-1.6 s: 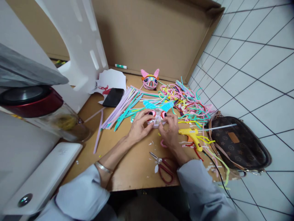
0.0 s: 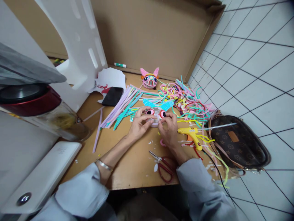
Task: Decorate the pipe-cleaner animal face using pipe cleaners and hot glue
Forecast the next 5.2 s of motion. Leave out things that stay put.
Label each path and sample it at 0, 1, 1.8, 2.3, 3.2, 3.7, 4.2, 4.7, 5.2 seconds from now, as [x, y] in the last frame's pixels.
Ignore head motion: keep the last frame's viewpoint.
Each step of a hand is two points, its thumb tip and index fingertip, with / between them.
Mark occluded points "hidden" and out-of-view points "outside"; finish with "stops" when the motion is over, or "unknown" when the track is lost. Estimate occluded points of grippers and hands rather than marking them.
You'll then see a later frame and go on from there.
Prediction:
right hand: [160, 121]/[160, 123] [160, 122]/[160, 123] [160, 121]/[160, 122] [161, 121]/[161, 121] [162, 121]/[157, 117] [162, 122]/[156, 116] [162, 122]/[157, 117] [161, 122]/[159, 119] [161, 121]/[161, 118]

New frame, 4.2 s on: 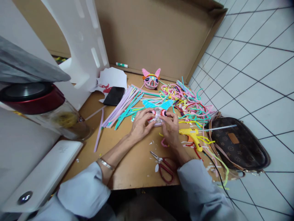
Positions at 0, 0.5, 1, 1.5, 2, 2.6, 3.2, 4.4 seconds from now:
left hand: [155, 121]/[155, 117] [154, 121]/[157, 119] [152, 121]/[161, 120] [153, 121]/[161, 119] [154, 121]/[161, 120] [155, 121]/[150, 114] stops
right hand: [163, 122]/[159, 117] [163, 122]/[160, 119] [163, 122]/[162, 119] [168, 117]/[169, 121] [162, 119]/[168, 114] stops

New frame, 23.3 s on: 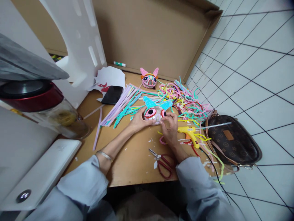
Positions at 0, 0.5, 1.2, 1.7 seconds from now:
right hand: [161, 121]/[162, 120] [162, 121]/[158, 116] [162, 122]/[155, 120] [161, 122]/[155, 119]

